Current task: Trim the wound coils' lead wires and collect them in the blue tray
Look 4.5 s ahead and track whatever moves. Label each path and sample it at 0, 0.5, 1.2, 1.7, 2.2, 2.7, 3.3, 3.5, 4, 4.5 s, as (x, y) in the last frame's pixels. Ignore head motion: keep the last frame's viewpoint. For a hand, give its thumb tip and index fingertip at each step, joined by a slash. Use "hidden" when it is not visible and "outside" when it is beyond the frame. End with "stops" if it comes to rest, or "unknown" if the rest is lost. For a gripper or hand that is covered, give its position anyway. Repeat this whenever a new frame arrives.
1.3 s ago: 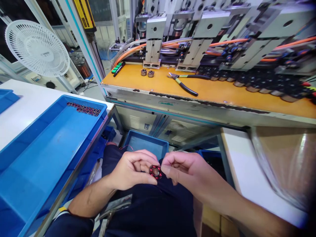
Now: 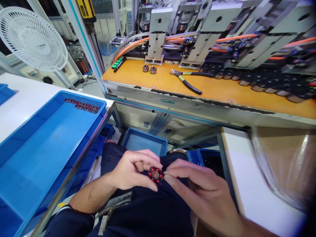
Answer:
red wire-wound coil: (156, 175) (153, 176) (156, 178) (160, 169) (159, 159) (166, 172) (165, 165) (165, 165) (163, 168) (165, 172)
left hand: (157, 206)/(162, 168) (153, 204)/(157, 173) (155, 194)/(163, 172) (164, 196)/(164, 157) (157, 179)/(159, 160) (164, 173)/(167, 168) (171, 180)/(165, 158) (171, 179)/(165, 159) (162, 177)/(165, 168) (163, 175)/(167, 167)
right hand: (167, 175)/(165, 184) (172, 182)/(170, 180) (171, 181)/(164, 184) (171, 170)/(167, 173) (170, 163)/(167, 166) (179, 174)/(175, 177) (173, 165)/(172, 175) (171, 164)/(169, 174) (170, 163)/(169, 170) (176, 173)/(174, 179)

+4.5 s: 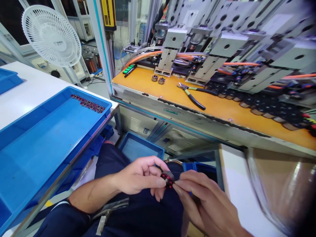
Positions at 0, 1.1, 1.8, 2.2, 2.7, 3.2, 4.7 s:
red wire-wound coil: (167, 179) (160, 177) (171, 166) (172, 168) (170, 168) (174, 167) (165, 168)
left hand: (165, 182)/(168, 175) (152, 209)/(143, 175) (171, 181)/(166, 163) (174, 183)/(171, 164) (170, 181)/(169, 168) (176, 186)/(176, 161) (163, 176)/(173, 175)
right hand: (179, 181)/(176, 187) (173, 180)/(172, 183) (184, 172)/(187, 182) (181, 173)/(183, 182) (171, 177)/(162, 169) (175, 170)/(178, 169) (182, 156)/(184, 169)

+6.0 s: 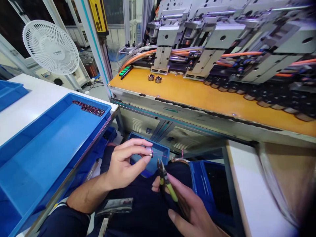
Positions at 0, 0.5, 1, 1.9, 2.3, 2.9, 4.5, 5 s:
red wire-wound coil: (149, 152) (149, 153) (149, 154) (151, 163) (149, 162) (148, 162) (96, 158) (75, 116)
green and black wire cutters: (166, 182) (165, 182) (166, 176) (167, 186) (168, 190) (167, 187) hidden hidden
left hand: (148, 159)/(153, 154) (148, 161)/(153, 155) (149, 161)/(153, 157) (149, 168)/(155, 162) (146, 166)/(148, 169) (145, 167)/(143, 171) (98, 160)/(103, 152) (78, 110)/(77, 109)
right hand: (171, 208)/(166, 176) (167, 199)/(161, 170) (167, 191)/(161, 166) unknown

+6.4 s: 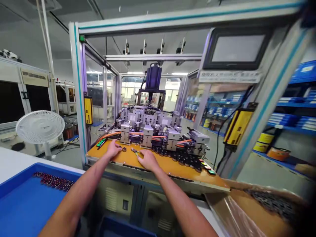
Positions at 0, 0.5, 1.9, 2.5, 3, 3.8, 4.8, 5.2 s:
green and black wire cutters: (138, 153) (132, 154) (130, 158) stops
copper wire-wound coil: (119, 148) (105, 170) (116, 235) outside outside outside outside outside
left hand: (122, 143)/(120, 141) (110, 175)/(103, 161) outside/(109, 207) outside/(121, 228) outside outside outside outside
right hand: (138, 157)/(139, 153) (132, 154)/(133, 150) (129, 229)/outside (134, 234)/outside outside outside outside outside

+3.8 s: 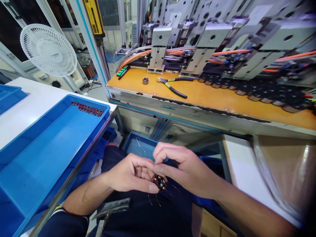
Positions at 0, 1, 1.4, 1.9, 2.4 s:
copper wire-wound coil: (159, 182) (156, 178) (156, 181) (156, 184) (158, 174)
left hand: (157, 195)/(163, 176) (156, 197)/(162, 169) (158, 213)/(163, 176) (153, 201)/(162, 177) (160, 192)/(164, 170)
right hand: (152, 165)/(160, 173) (164, 175)/(167, 186) (166, 183)/(168, 191) (171, 187)/(164, 181) (169, 174)/(164, 177)

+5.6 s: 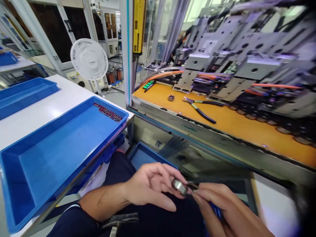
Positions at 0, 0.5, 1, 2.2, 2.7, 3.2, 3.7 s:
copper wire-wound coil: (180, 187) (187, 190) (186, 188) (199, 184) (187, 185) (186, 188) (179, 183)
left hand: (175, 223)/(168, 187) (184, 193)/(185, 189) (186, 200)/(170, 184) (179, 182)/(179, 170) (189, 198)/(197, 181) (188, 199)/(196, 186) (181, 191)/(191, 183)
right hand: (197, 194)/(194, 191) (205, 196)/(200, 198) (197, 191)/(197, 194) (198, 183)/(205, 179) (192, 203)/(193, 197) (195, 198)/(191, 198) (230, 208)/(222, 197)

